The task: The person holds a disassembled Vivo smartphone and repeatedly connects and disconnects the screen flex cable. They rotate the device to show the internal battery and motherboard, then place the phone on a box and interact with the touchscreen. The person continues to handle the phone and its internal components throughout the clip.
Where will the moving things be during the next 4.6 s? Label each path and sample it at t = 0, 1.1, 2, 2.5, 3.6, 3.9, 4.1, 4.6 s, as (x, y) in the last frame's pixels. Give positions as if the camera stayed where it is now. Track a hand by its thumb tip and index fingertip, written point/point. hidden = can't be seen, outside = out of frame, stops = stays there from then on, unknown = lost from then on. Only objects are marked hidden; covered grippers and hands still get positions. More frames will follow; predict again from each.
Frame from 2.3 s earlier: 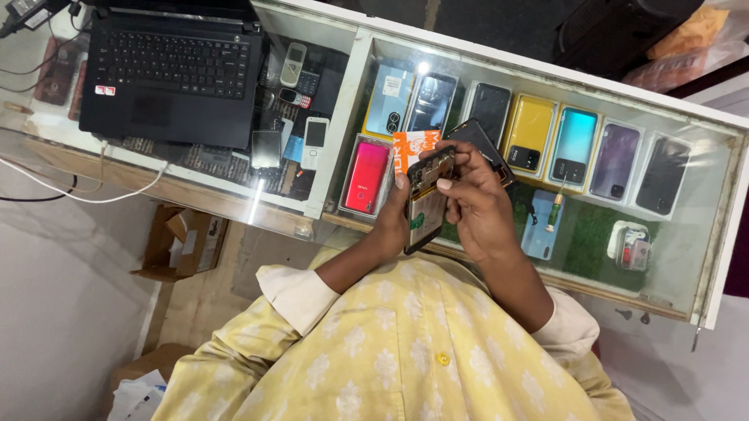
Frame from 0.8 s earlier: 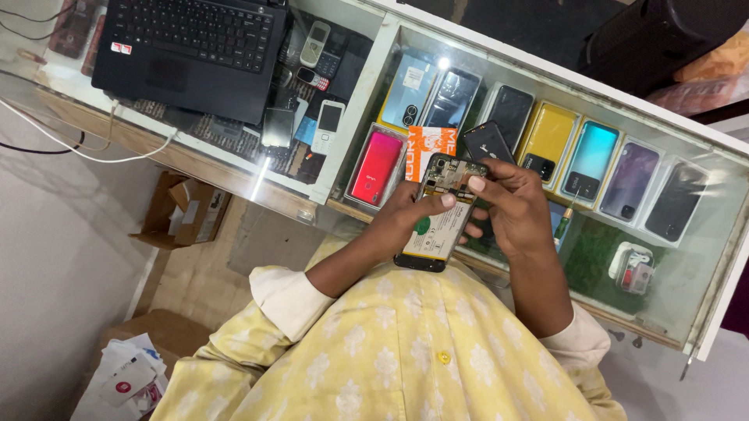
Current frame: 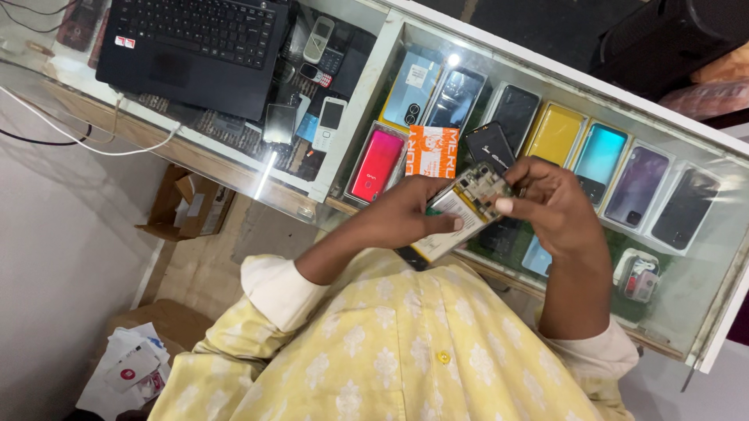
disassembled Vivo smartphone: (454, 218) (431, 131) (437, 133) (458, 129) (457, 134) (454, 137) stops
left hand: (458, 227)/(468, 206) (427, 180)/(406, 121) (443, 195)/(405, 113) (442, 187)/(428, 123) (441, 184)/(430, 132) (438, 183)/(428, 136) stops
right hand: (501, 206)/(502, 186) (464, 184)/(468, 166) (493, 180)/(482, 180) (497, 178)/(486, 182) (494, 183)/(487, 188) (488, 186)/(482, 187) stops

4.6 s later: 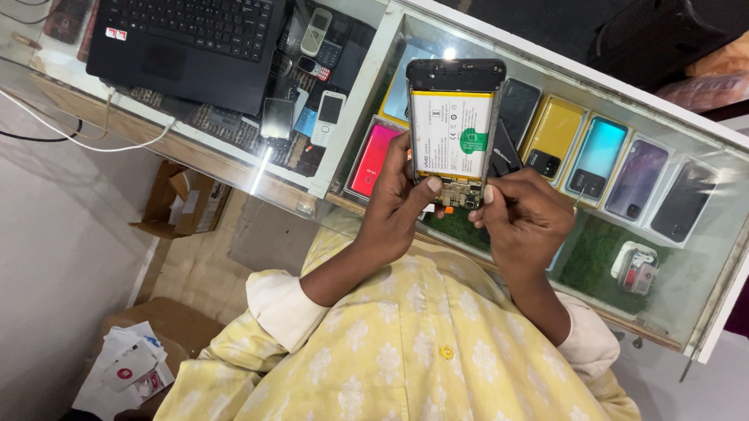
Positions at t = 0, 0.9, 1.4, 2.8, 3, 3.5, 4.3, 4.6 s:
disassembled Vivo smartphone: (453, 133) (451, 138) (444, 148) (488, 280) (479, 290) (427, 324) (426, 329) (447, 327)
left hand: (438, 177)/(430, 131) (436, 180)/(424, 131) (433, 187)/(424, 142) (450, 232)/(447, 259) (440, 234)/(436, 232) (419, 267)/(406, 250) (430, 269)/(411, 260) (440, 263)/(423, 259)
right hand: (490, 184)/(484, 181) (483, 185)/(480, 182) (481, 194)/(484, 193) (559, 236)/(501, 204) (539, 242)/(506, 210) (487, 259)/(503, 247) (483, 269)/(502, 262) (489, 271)/(511, 258)

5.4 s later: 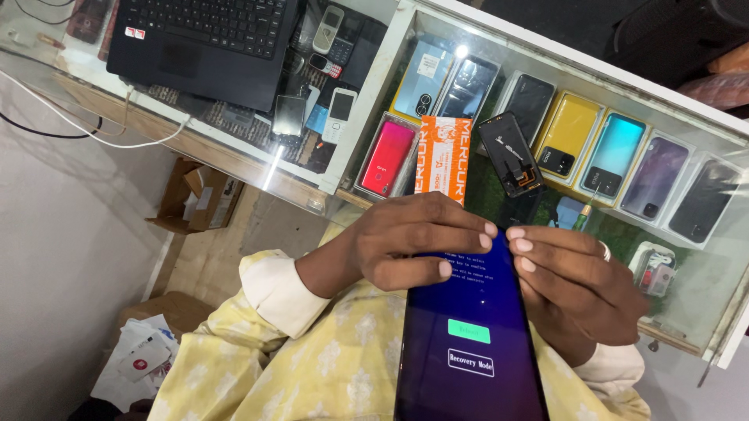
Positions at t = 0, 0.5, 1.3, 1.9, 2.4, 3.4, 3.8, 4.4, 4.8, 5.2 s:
disassembled Vivo smartphone: (468, 325) (470, 324) (467, 312) (470, 313) (459, 308) (470, 294) (484, 297) (425, 228) (430, 207) (440, 211)
left hand: (459, 264)/(444, 259) (459, 261)/(448, 259) (461, 266)/(443, 249) (460, 268)/(441, 250) (450, 263)/(435, 247) (464, 262)/(453, 232) (472, 236)/(491, 208) (461, 209)/(474, 200) (450, 183)/(477, 166) (450, 207)/(482, 161)
right hand: (504, 259)/(524, 256) (507, 259)/(525, 259) (505, 251)/(522, 253) (503, 254)/(521, 252) (502, 256)/(519, 245) (502, 215)/(514, 219) (521, 214)/(527, 220) (488, 201)/(480, 182) (487, 167)/(489, 145) (490, 177)/(472, 149)

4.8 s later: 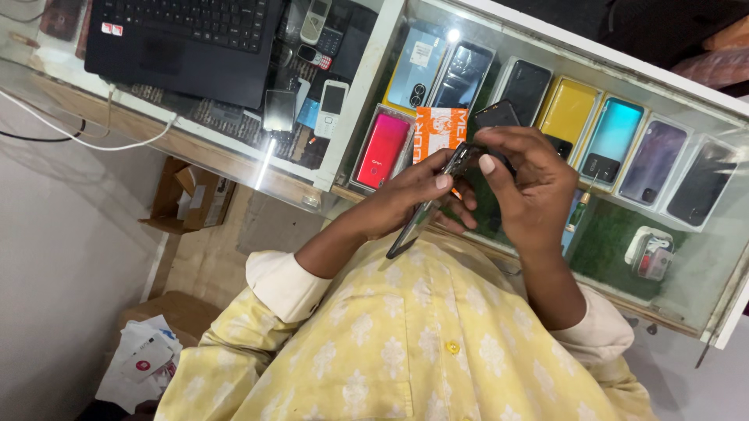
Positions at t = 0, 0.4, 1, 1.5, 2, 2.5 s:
disassembled Vivo smartphone: (428, 201) (438, 206) (438, 207) (442, 209) stops
left hand: (448, 177)/(474, 157) (449, 203)/(480, 153) (432, 215)/(480, 159) (440, 223)/(477, 156) (444, 224)/(476, 157) (449, 236)/(471, 161)
right hand: (486, 159)/(487, 136) (488, 169)/(469, 141) (487, 166)/(484, 144) (483, 170)/(485, 162) (486, 170)/(489, 167) (494, 181)/(500, 173)

